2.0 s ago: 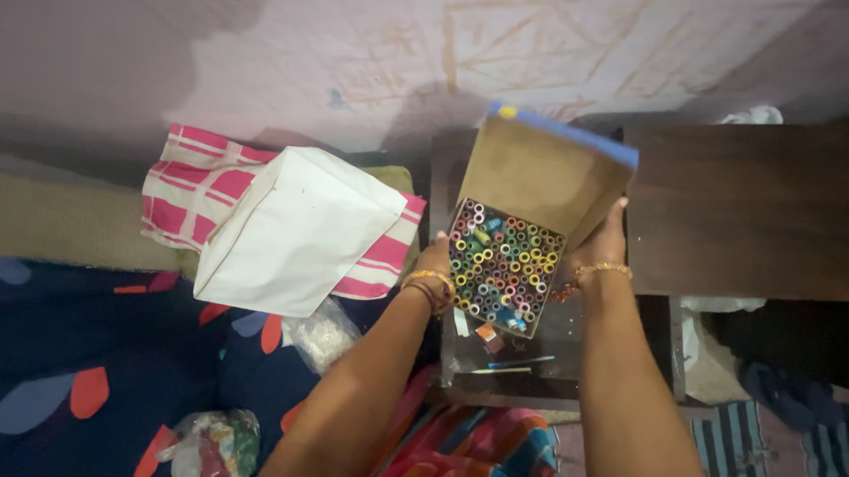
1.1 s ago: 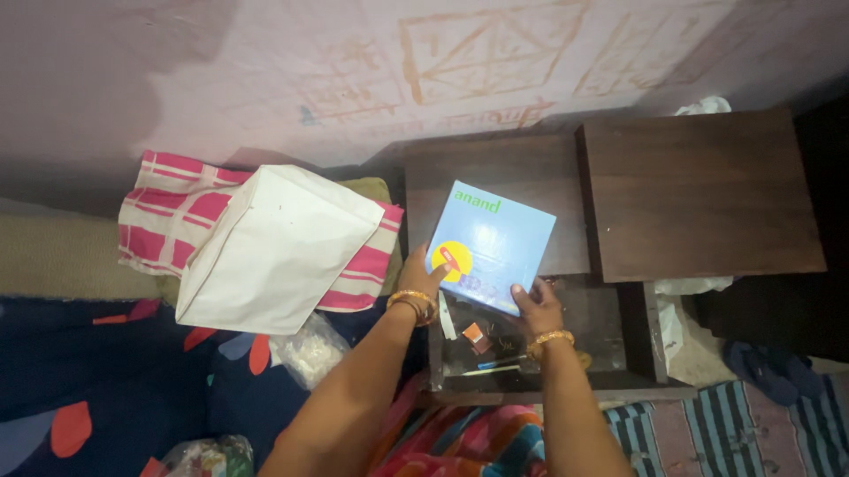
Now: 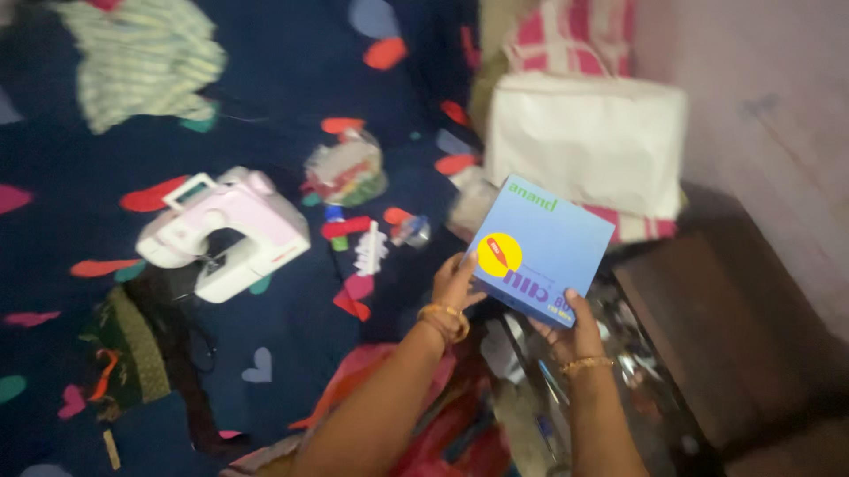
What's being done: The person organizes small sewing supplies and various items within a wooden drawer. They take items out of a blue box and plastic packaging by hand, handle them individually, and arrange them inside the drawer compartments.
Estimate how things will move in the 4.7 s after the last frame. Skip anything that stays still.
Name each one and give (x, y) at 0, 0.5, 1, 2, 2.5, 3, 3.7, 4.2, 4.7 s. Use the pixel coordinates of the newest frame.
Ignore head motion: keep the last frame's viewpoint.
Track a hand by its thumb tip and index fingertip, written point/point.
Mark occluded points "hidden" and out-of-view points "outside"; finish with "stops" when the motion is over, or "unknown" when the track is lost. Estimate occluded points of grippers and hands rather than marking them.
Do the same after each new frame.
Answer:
blue cardboard thread box: (539, 249) (438, 169) (430, 184) stops
left hand: (473, 256)/(473, 257) (402, 202)/(398, 191) (442, 175)/(445, 162) (583, 350)/(603, 337) (573, 332)/(577, 328) (605, 346)/(601, 330) outside (595, 409)/(608, 399) (617, 360)/(643, 353)
right hand: (572, 291)/(555, 284) (448, 188)/(450, 191) (452, 207)/(459, 203) (565, 390)/(562, 390) (617, 383)/(629, 363) (626, 371)/(638, 372) outside outside (629, 409)/(645, 397)

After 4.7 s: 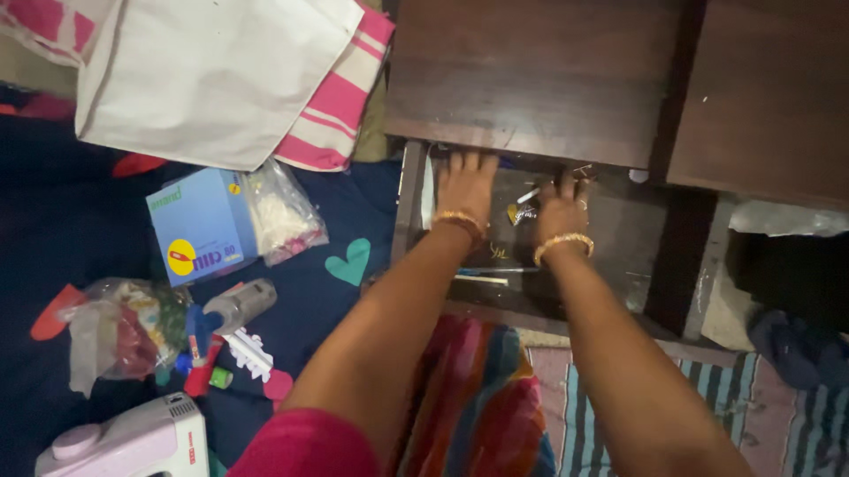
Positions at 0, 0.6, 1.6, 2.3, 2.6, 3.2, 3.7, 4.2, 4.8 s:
small white stick: (528, 195) (509, 219) (414, 240) (403, 249) (408, 248) (410, 250) (391, 238) (449, 216) (470, 216)
needle with dark thread: hidden hidden hidden hidden hidden hidden (449, 221) (466, 242) (511, 261)
white fabric strip: (427, 195) (427, 195) (427, 195) (422, 215) (429, 213) (407, 222) (407, 222) hidden hidden
left hand: (482, 181)/(493, 147) (480, 213)/(495, 181) (401, 251)/(405, 254) (393, 254)/(392, 252) (397, 257)/(392, 252) (401, 258)/(396, 256) (389, 239)/(390, 242) (462, 229)/(472, 227) (497, 233)/(514, 232)
right hand: (544, 201)/(544, 174) (517, 230)/(521, 212) (453, 230)/(449, 226) (452, 202)/(456, 177) (479, 207)/(476, 199) (474, 181)/(487, 184) (465, 208)/(460, 211) (471, 242)/(470, 239) (530, 280)/(548, 272)

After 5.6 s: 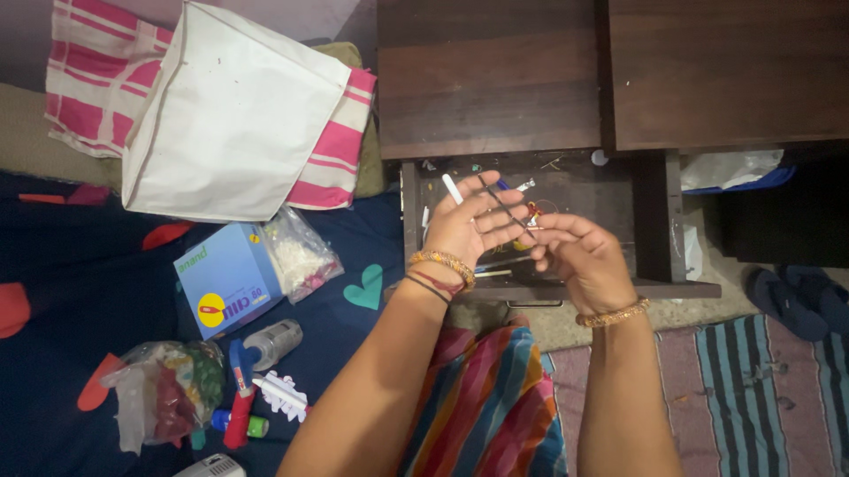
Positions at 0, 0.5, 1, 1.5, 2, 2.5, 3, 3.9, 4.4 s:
small white stick: (452, 188) (449, 184) (447, 180) (464, 175) (479, 181) (478, 173) (483, 181) (443, 230) (444, 219)
needle with dark thread: (507, 209) (504, 204) (502, 201) (512, 210) (518, 222) (527, 209) (533, 219) hidden hidden
left hand: (484, 195)/(494, 179) (475, 182)/(496, 172) (479, 182)/(494, 166) (486, 178)/(501, 177) (500, 186)/(516, 193) (498, 178)/(515, 184) (506, 189)/(519, 193) (457, 232)/(463, 236) (451, 226)/(460, 225)
right hand: (553, 241)/(540, 223) (552, 238)/(536, 223) (555, 231)/(543, 221) (559, 229)/(548, 221) (554, 225)/(548, 212) (557, 220)/(550, 219) (551, 220)/(547, 222) (535, 194)/(533, 182) (519, 216)/(527, 208)

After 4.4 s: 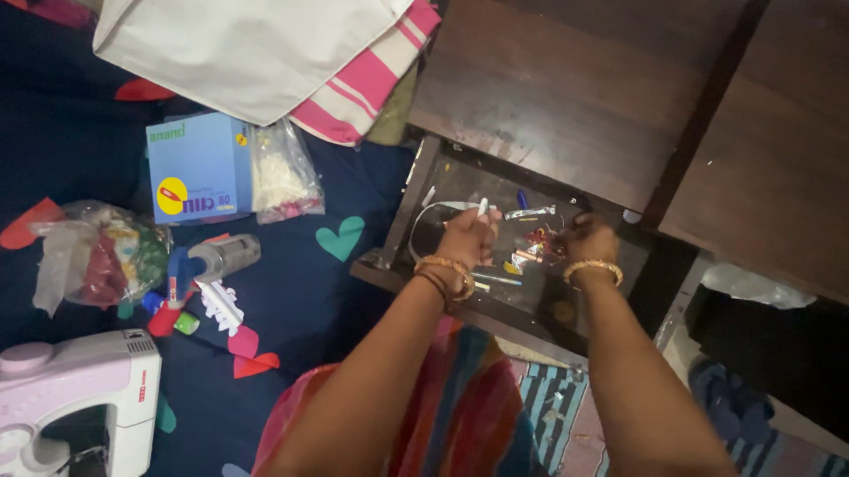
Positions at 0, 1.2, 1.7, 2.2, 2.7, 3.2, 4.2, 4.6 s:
small white stick: (483, 208) (468, 216) (482, 238) (507, 239) (622, 267) hidden hidden hidden
needle with dark thread: hidden hidden (508, 239) (537, 235) (738, 310) hidden hidden hidden
left hand: (488, 220)/(497, 221) (481, 217)/(483, 218) (506, 246)/(504, 244) (531, 243)/(528, 235) (703, 303)/(724, 285) unknown
right hand: (560, 231)/(572, 225) (578, 205)/(584, 204) (529, 219)/(530, 222) (569, 223)/(569, 222) outside unknown

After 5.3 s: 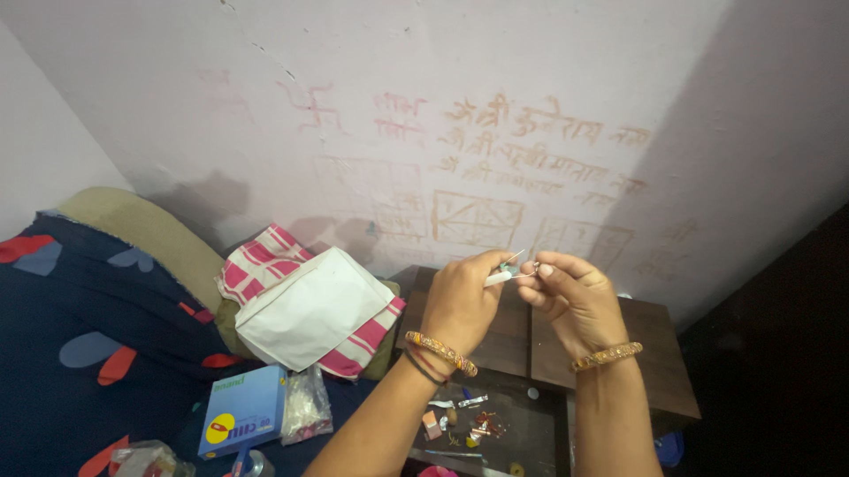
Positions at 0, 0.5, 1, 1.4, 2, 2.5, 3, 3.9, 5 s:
small white stick: (499, 278) (505, 281) (501, 284) (504, 286) (509, 284) (512, 284) (498, 281) (510, 297) (515, 291)

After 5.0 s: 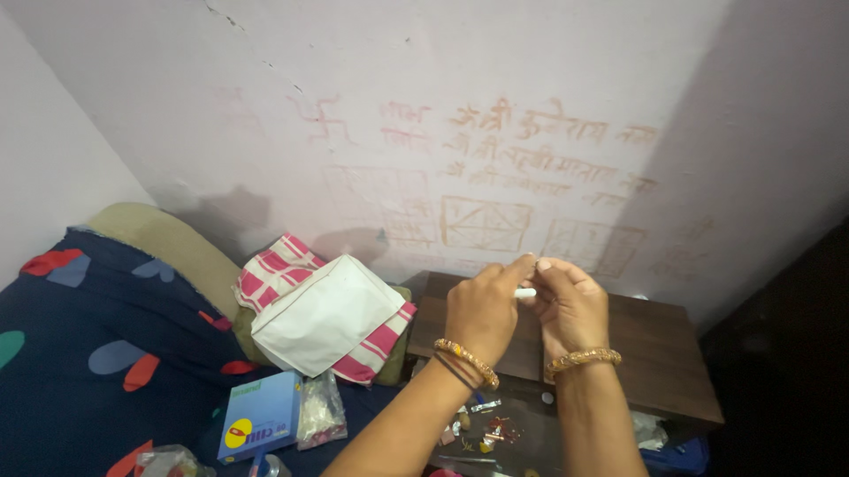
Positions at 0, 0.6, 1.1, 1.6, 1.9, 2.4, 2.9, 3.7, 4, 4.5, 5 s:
small white stick: (524, 291) (487, 275) (449, 300) (398, 317) (392, 315) (397, 310) (400, 311) (360, 329) (314, 343) (127, 460) outside
needle with dark thread: (536, 266) (513, 266) (468, 290) (421, 316) (416, 309) (413, 291) (414, 292) (375, 310) (328, 330) (173, 432) hidden
left hand: (512, 286)/(531, 257) (499, 269)/(500, 241) (448, 300)/(458, 289) (410, 323)/(420, 314) (406, 308)/(414, 305) (409, 301)/(410, 297) (412, 302)/(412, 299) (369, 321)/(374, 319) (323, 337)/(329, 335) (155, 435)/(165, 425) outside
right hand: (543, 263)/(540, 262) (543, 262)/(532, 247) (477, 292)/(470, 281) (430, 313)/(424, 307) (423, 305)/(416, 293) (417, 332)/(416, 267) (418, 322)/(411, 274) (376, 345)/(383, 282) (330, 348)/(327, 329) (190, 403)/(183, 410) (162, 425)/(160, 428)

